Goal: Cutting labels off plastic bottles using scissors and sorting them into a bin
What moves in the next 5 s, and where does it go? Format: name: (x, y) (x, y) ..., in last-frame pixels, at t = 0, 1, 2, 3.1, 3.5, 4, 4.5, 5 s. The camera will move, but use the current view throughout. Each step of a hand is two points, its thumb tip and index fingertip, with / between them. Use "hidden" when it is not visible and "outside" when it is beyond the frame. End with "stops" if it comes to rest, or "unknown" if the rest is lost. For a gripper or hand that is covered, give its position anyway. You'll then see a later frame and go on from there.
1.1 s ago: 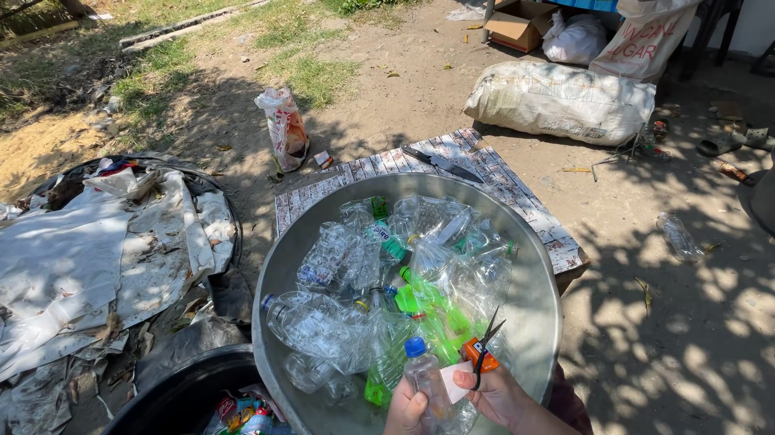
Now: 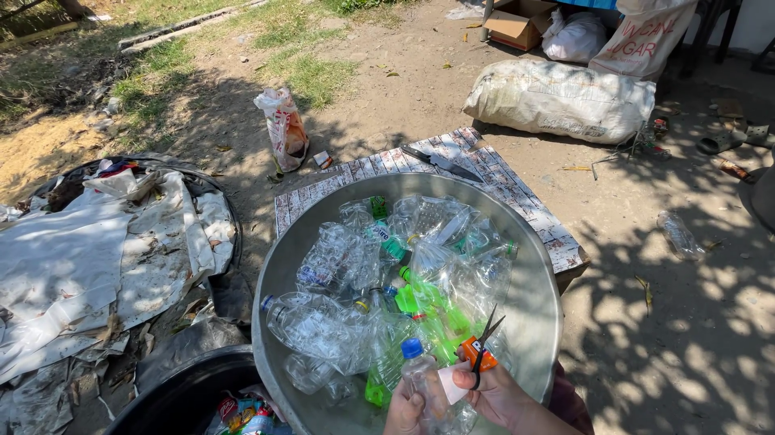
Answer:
black scissors: (482, 346) (472, 360) (476, 366) (481, 356) (479, 357) (474, 363) (472, 365) (477, 357)
left hand: (421, 396)/(430, 361) (428, 386)/(410, 358) (437, 390)/(412, 352) (427, 386)/(418, 356) (430, 388)/(413, 355) (436, 391)/(417, 355) (439, 395)/(421, 358) (430, 384)/(420, 357)
right hand: (458, 375)/(456, 352) (449, 389)/(458, 350) (455, 376)/(468, 357) stops

